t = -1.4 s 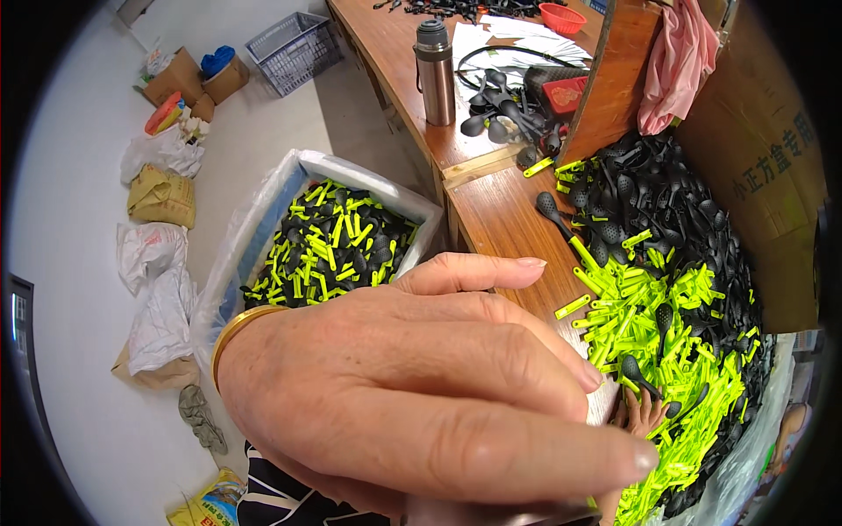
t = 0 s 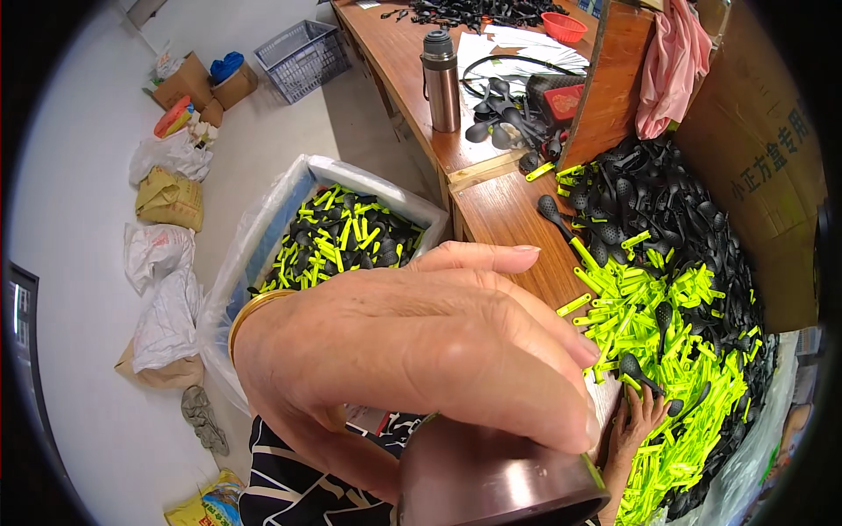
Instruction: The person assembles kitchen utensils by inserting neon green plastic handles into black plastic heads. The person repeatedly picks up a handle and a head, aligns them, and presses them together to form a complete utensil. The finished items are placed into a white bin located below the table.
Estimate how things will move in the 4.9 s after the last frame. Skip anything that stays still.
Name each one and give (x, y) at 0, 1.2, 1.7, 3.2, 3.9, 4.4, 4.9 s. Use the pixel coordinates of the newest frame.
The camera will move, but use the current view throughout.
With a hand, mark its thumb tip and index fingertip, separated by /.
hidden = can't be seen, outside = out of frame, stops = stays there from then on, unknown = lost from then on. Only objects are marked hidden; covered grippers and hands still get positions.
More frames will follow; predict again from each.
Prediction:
small metal cup: (500, 480) (549, 457) (429, 146) (487, 147) stops
black slotted spoon head: (663, 323) (663, 323) (663, 323) (663, 323) (663, 323) (663, 345) (686, 408)
neon green handle: hidden hidden hidden hidden hidden (688, 422) (708, 428)
left hand: (504, 472)/(512, 457) (591, 476)/(629, 371) (445, 168)/(420, 133) (391, 38)/(392, 20) (518, 131)/(510, 100) (658, 340)/(668, 338) (682, 414)/(686, 406)
right hand: (629, 403)/(634, 388) (628, 403)/(632, 389) (625, 405)/(630, 390) (618, 404)/(626, 392) (708, 348)/(711, 342) (684, 421)/(689, 411) (701, 422)/(705, 420)

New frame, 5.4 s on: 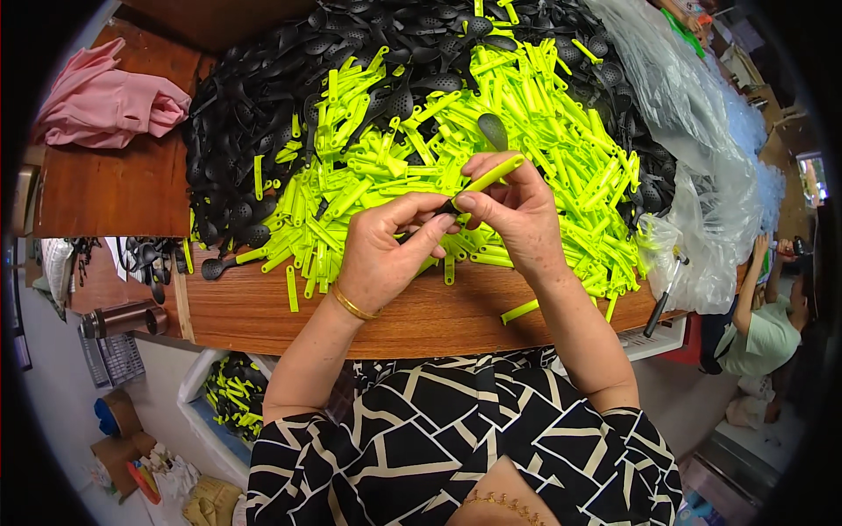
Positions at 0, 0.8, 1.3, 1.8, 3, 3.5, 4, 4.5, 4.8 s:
black slotted spoon head: (441, 213) (445, 252) (460, 218) (458, 261) (433, 287) (463, 290) (430, 281) (419, 271) (420, 263)
neon green handle: (489, 178) (489, 176) (484, 171) (471, 216) hidden hidden hidden hidden hidden
neon green handle: hidden hidden hidden hidden hidden (502, 215) (516, 176) hidden hidden
left hand: (446, 221)/(452, 203) (460, 222)/(485, 217) (467, 219)/(466, 200) (456, 263)/(454, 232) (449, 248)/(455, 236) (481, 244)/(479, 223) (445, 242)/(444, 223) (433, 233)/(429, 220) (428, 224)/(427, 215)
right hand: (466, 194)/(478, 176) (472, 200)/(474, 184) (474, 192)/(466, 178) (475, 234)/(464, 250) (542, 163)/(539, 153) (508, 212)/(514, 177) (527, 167)/(525, 157) (489, 128)/(493, 119) (493, 147)/(492, 136)

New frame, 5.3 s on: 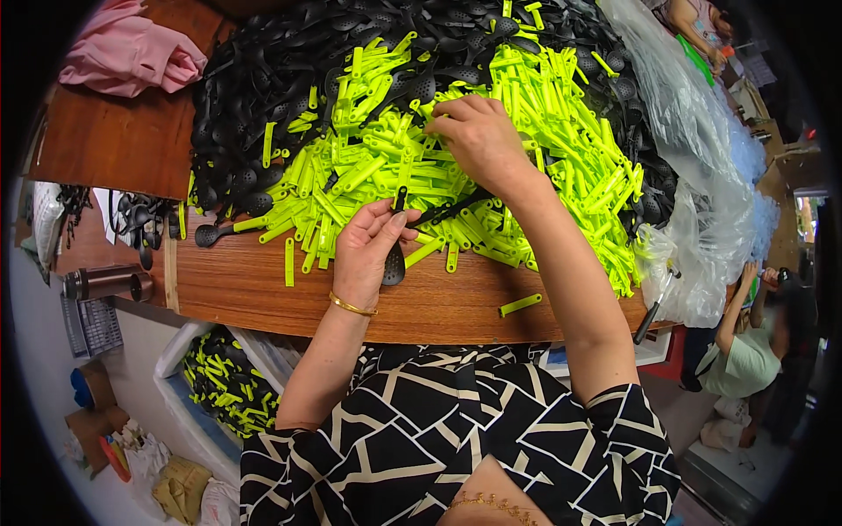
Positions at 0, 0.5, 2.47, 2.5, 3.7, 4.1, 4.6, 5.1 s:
black slotted spoon head: (393, 258) (382, 251) (413, 315) (414, 317) (420, 370) (397, 363) (400, 366) (394, 372)
neon green handle: hidden hidden (435, 227) (438, 232) (442, 357) (408, 318) (406, 313) (398, 310)
small hammer with black grip: (657, 305) (657, 305) (657, 305) (657, 305) (657, 305) (657, 305) (678, 304) (452, 340)
left hand: (401, 215)/(400, 202) (381, 205)/(379, 190) (433, 262)/(433, 245) (434, 265)/(435, 248) (429, 358)/(439, 351) (399, 348)/(401, 338) stops
right hand: (453, 135)/(438, 126) (461, 156)/(464, 142) (434, 239)/(432, 207) (436, 243)/(434, 207) (468, 355)/(461, 352) (632, 312)/(650, 302) (660, 328)/(670, 315) (489, 358)/(482, 347)

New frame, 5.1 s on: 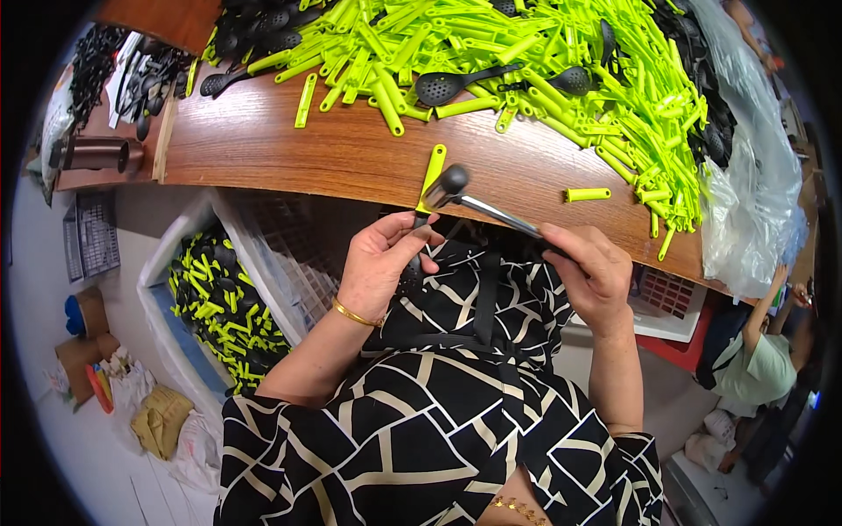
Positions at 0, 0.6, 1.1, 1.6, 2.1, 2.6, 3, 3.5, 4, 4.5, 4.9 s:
black slotted spoon head: (414, 263) (403, 254) (256, 309) hidden hidden hidden hidden hidden hidden hidden hidden
neon green handle: (432, 178) (420, 183) (226, 284) hidden hidden hidden hidden hidden hidden hidden hidden
small hammer with black grip: (503, 217) (538, 174) (569, 144) (567, 142) (566, 148) (563, 144) (562, 148) (556, 143) (565, 144) (571, 144) (562, 144)
white plastic-lined bin: (224, 309) (224, 309) (224, 309) (232, 337) (257, 338) (254, 338) (247, 338) (221, 328) (225, 329) (227, 324) (210, 322)
left hand: (426, 231)/(434, 217) (415, 223)/(429, 218) (231, 286)/(240, 285) (312, 333)/(290, 334) (381, 410)/(372, 412) (368, 396)/(365, 397) (366, 399)/(362, 400) (332, 353)/(328, 356) (337, 338)/(331, 345) (332, 330)/(330, 338) (292, 278)/(288, 282)
right hand: (547, 254)/(546, 225) (567, 220)/(568, 192) (596, 194)/(599, 167) (595, 190)/(599, 163) (594, 201)/(589, 176) (591, 191)/(577, 171) (593, 199)/(578, 177) (585, 200)/(573, 179) (592, 197)/(582, 175) stops

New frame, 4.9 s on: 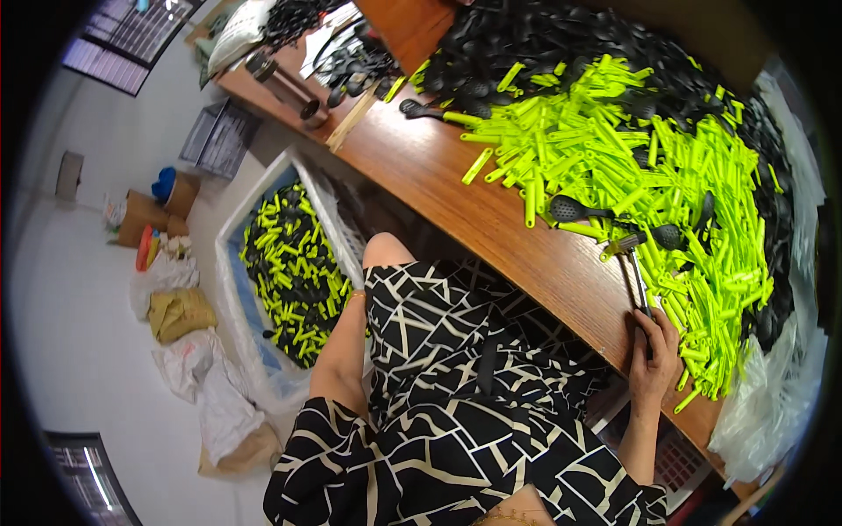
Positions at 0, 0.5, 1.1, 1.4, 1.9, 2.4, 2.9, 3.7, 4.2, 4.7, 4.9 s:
small hammer with black grip: (639, 284) (665, 287) (718, 293) (715, 287) (716, 289) (729, 289) (731, 259) (730, 269) stops
white plastic-lined bin: (292, 274) (304, 261) (307, 271) (297, 274) (314, 255) (324, 254) stops
black slotted spoon head: hidden hidden hidden hidden hidden hidden hidden (538, 173) (582, 196) (589, 216) (603, 196)
neon green handle: hidden hidden hidden hidden hidden hidden hidden hidden hidden (631, 186) (664, 174)
left hand: (380, 287)/(374, 287) (376, 255)/(365, 251) (394, 340)/(376, 321) (387, 331)/(375, 319) (414, 295)/(406, 293) (455, 284)/(455, 274) (456, 116)/(457, 106) (550, 147)/(563, 145) (597, 188)/(604, 177) (605, 201)/(613, 193) (606, 205)/(615, 195)
right hand: (644, 334)/(644, 315) (656, 337)/(660, 320) (701, 336)/(710, 319) (696, 333)/(705, 316) (696, 336)/(703, 320) (722, 332)/(730, 317) (731, 293)/(737, 275) (632, 194)/(633, 185) (628, 192)/(625, 171) (639, 204)/(634, 173) (661, 192)/(669, 168)

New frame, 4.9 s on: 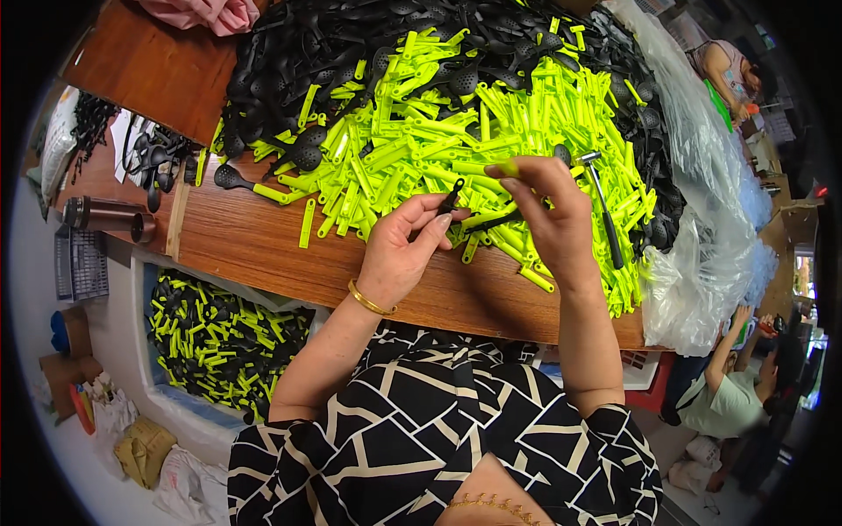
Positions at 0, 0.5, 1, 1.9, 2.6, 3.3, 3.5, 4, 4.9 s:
black slotted spoon head: (442, 210) (441, 227) (441, 244) (449, 246) (447, 252) (436, 262) (439, 287) (429, 344) (410, 293)
neon green handle: (504, 170) (489, 196) (490, 212) (490, 226) (492, 227) (482, 234) (476, 244) (488, 287) (418, 210)
left hand: (448, 220)/(456, 201) (454, 230)/(460, 208) (448, 247)/(457, 226) (453, 255)/(461, 239) (452, 258)/(459, 243) (446, 267)/(453, 249) (454, 281)/(465, 266) (461, 321)/(465, 311) (423, 258)/(425, 242)
right hand: (504, 188)/(508, 163) (478, 206)/(485, 184) (465, 227)/(476, 206) (476, 243)/(476, 223) (476, 241)/(476, 216) (456, 251)/(460, 228) (460, 266)/(460, 231) (469, 315)/(459, 264) (473, 259)/(470, 241)

